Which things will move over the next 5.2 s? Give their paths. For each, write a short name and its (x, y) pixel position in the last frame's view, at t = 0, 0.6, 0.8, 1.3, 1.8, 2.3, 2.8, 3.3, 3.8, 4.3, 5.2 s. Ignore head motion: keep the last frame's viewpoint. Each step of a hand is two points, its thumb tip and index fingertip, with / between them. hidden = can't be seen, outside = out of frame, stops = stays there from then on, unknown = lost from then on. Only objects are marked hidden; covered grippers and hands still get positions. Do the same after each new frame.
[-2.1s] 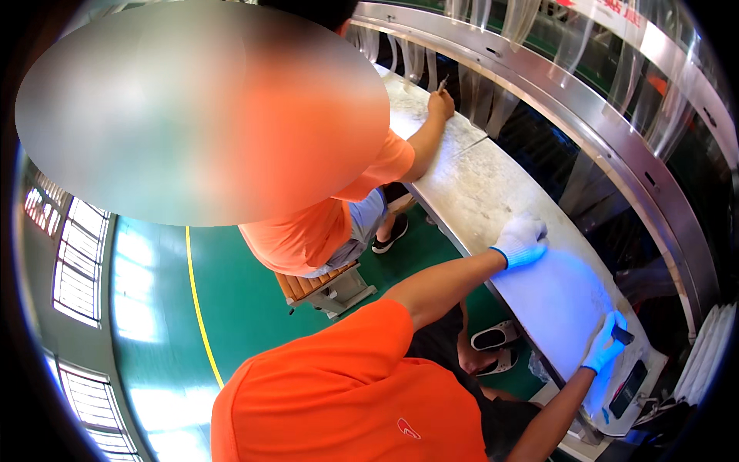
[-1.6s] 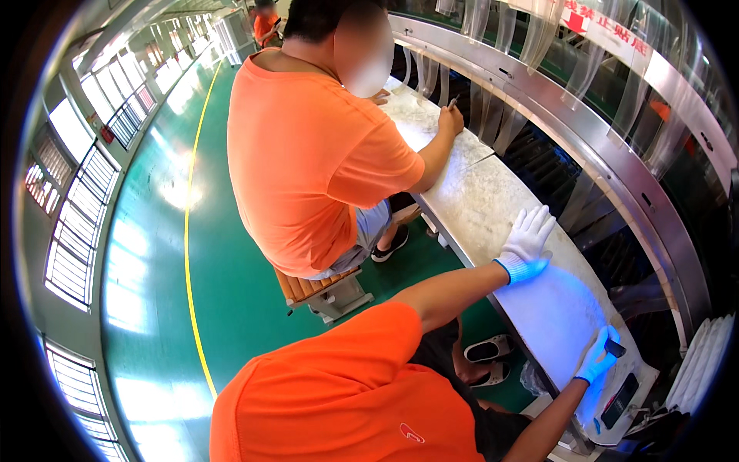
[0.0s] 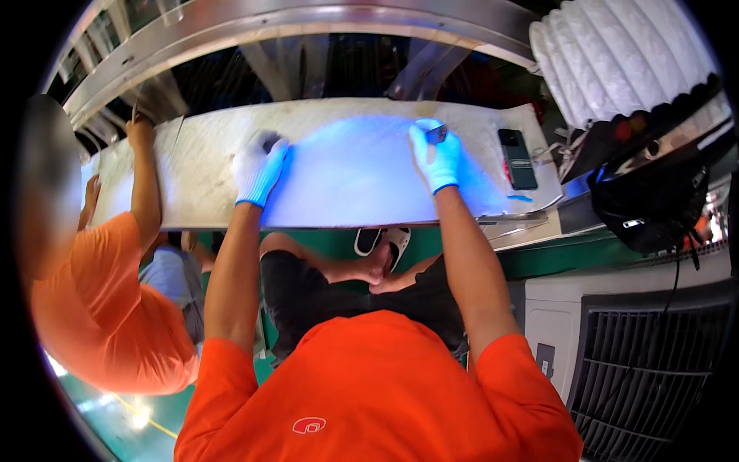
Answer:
dark-handled hand tool: (436, 135) (456, 132) (459, 132) (455, 129) (444, 137) (422, 131) (421, 139) (439, 152) (441, 145) (436, 107) (439, 115)
left hand: (285, 144)/(278, 140) (291, 143)/(286, 144) (292, 142)/(286, 142) (293, 141)/(287, 141) (291, 142)/(285, 142) (287, 143)/(283, 142) (300, 149)/(295, 150) (297, 151)/(292, 146) (299, 150)/(293, 148) (300, 146)/(292, 142) (297, 150)/(288, 143)
right hand: (414, 131)/(417, 129) (428, 127)/(430, 124) (428, 127)/(432, 124) (427, 128)/(431, 124) (423, 130)/(427, 123) (416, 126)/(420, 123) (417, 129)/(419, 123) (421, 139)/(426, 138) (423, 134)/(428, 133) (413, 103)/(419, 109) (408, 106)/(407, 104)

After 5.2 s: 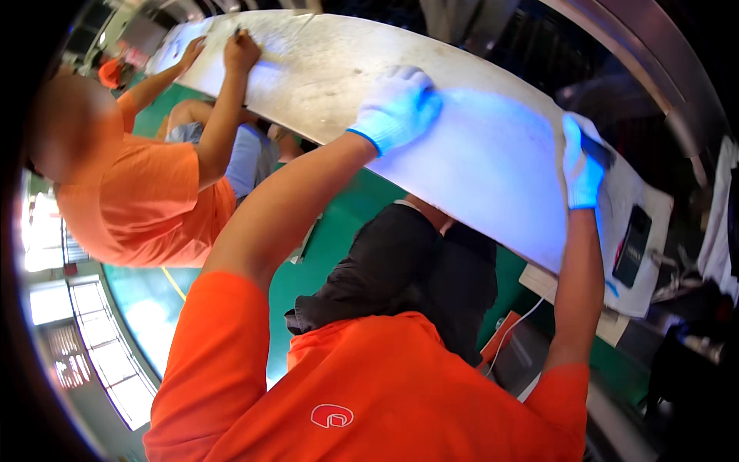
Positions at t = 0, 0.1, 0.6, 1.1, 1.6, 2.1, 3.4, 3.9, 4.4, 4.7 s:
dark-handled hand tool: (596, 151) (604, 149) (606, 138) (609, 140) (612, 146) (617, 156) (630, 201) (633, 203) (634, 200) (632, 194)
left hand: (436, 99)/(428, 86) (436, 97)/(429, 85) (438, 99)/(429, 88) (438, 94)/(429, 82) (445, 94)/(433, 86) (449, 86)/(434, 81) (528, 107)/(526, 96) (544, 118)/(544, 106) (553, 131)/(554, 122) (551, 133)/(551, 130)
right hand: (571, 121)/(570, 118) (577, 119)/(574, 119) (580, 118)/(583, 120) (584, 116)/(587, 121) (589, 121)/(590, 123) (593, 125)/(591, 126) (600, 154)/(603, 157) (610, 165)/(613, 169) (610, 162)/(615, 167) (609, 157)/(614, 164)

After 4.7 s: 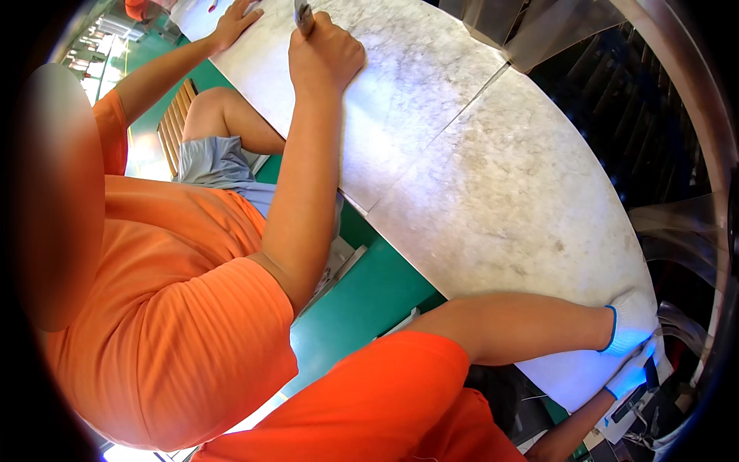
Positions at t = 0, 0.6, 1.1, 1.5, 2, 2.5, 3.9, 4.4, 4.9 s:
dark-handled hand tool: (651, 372) (639, 362) stops
left hand: (638, 336)/(638, 326) (634, 334)/(628, 332) (629, 321)/(631, 310) (628, 318)/(631, 309) (630, 319)/(632, 312) (629, 321)/(631, 316) (630, 326)/(631, 320) stops
right hand: (655, 340)/(654, 337) (644, 332)/(643, 331) (645, 328)/(641, 326) (646, 329)/(641, 326) (645, 329)/(641, 326) (645, 330)/(642, 326) (649, 330)/(641, 329) (646, 328)/(643, 323) (647, 328)/(644, 324)

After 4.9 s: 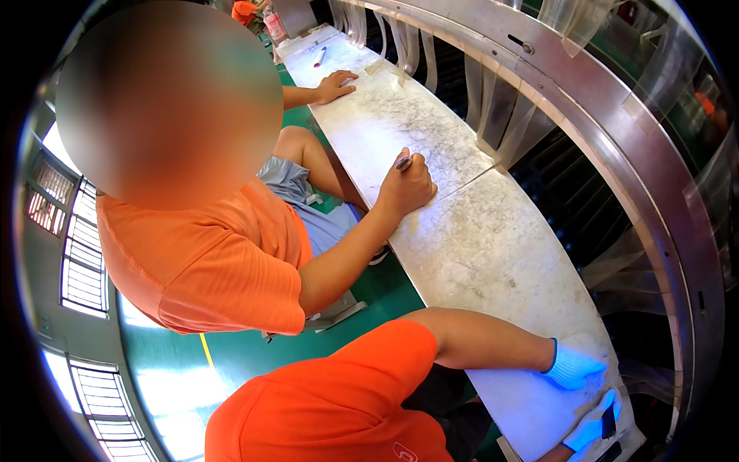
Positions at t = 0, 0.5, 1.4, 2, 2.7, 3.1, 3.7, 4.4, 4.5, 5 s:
dark-handled hand tool: (608, 423) (608, 422) (607, 422) (608, 414) (610, 399) (609, 399) (607, 408) (599, 425) (600, 425) (600, 407)
left hand: (590, 381)/(595, 379) (590, 380)/(594, 378) (589, 379)/(593, 375) (594, 367)/(604, 350) (589, 355)/(593, 340) (580, 367)/(583, 356) (565, 371)/(569, 359) (565, 383)/(569, 374) (569, 378)/(570, 368) (568, 372)/(571, 360)
right hand: (613, 391)/(611, 391) (613, 391)/(612, 392) (612, 392)/(611, 391) (611, 387)/(609, 387) (612, 379)/(610, 377) (611, 379)/(608, 378) (611, 381)/(614, 377) (608, 420)/(605, 423) (603, 405)/(599, 406) (602, 383)/(593, 389)

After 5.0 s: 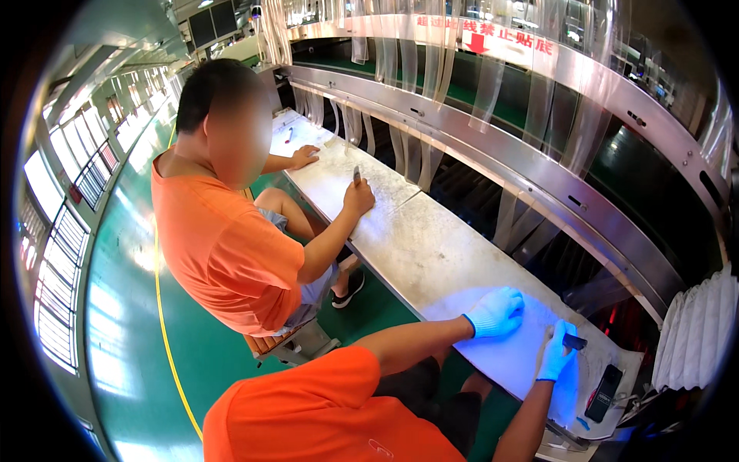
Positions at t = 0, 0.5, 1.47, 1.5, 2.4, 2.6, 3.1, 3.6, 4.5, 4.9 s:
left hand: (519, 319)/(517, 309) (520, 323)/(519, 316) (525, 321)/(524, 313) (525, 322)/(524, 313) (525, 322)/(524, 313) (526, 324)/(526, 315) (526, 320)/(525, 310) (530, 300)/(527, 290) (527, 304)/(525, 294) (524, 296)/(523, 287)
right hand: (562, 323)/(557, 331) (563, 326)/(559, 333) (557, 326)/(555, 328) (557, 326)/(556, 329) (561, 330)/(559, 332) (561, 331)/(560, 333) (559, 330)/(557, 331) (561, 328)/(572, 325) (557, 329)/(563, 325) (555, 321)/(561, 320)

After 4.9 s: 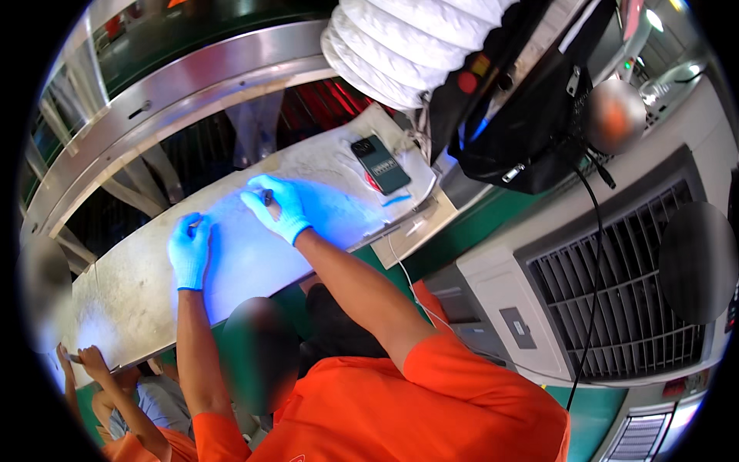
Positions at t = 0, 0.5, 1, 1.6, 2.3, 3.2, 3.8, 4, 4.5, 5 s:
dark-handled hand tool: (268, 198) (264, 196) (266, 197) (279, 193) (277, 198) (238, 218) (257, 206) (270, 195) (249, 178) (274, 206)
left hand: (205, 221)/(198, 216) (202, 222)/(195, 216) (205, 224)/(198, 217) (203, 230)/(199, 226) (207, 230)/(200, 226) (195, 238)/(189, 232) (205, 232)/(201, 224) (208, 229)/(205, 226) (187, 237)/(186, 236) (227, 238)/(227, 236)
right hand: (246, 197)/(251, 189) (245, 195)/(252, 189) (246, 197)/(249, 192) (252, 199)/(252, 191) (251, 204)/(251, 193) (239, 211)/(239, 202) (252, 199)/(247, 195) (246, 200)/(244, 192) (214, 195)/(215, 190) (271, 211)/(271, 206)

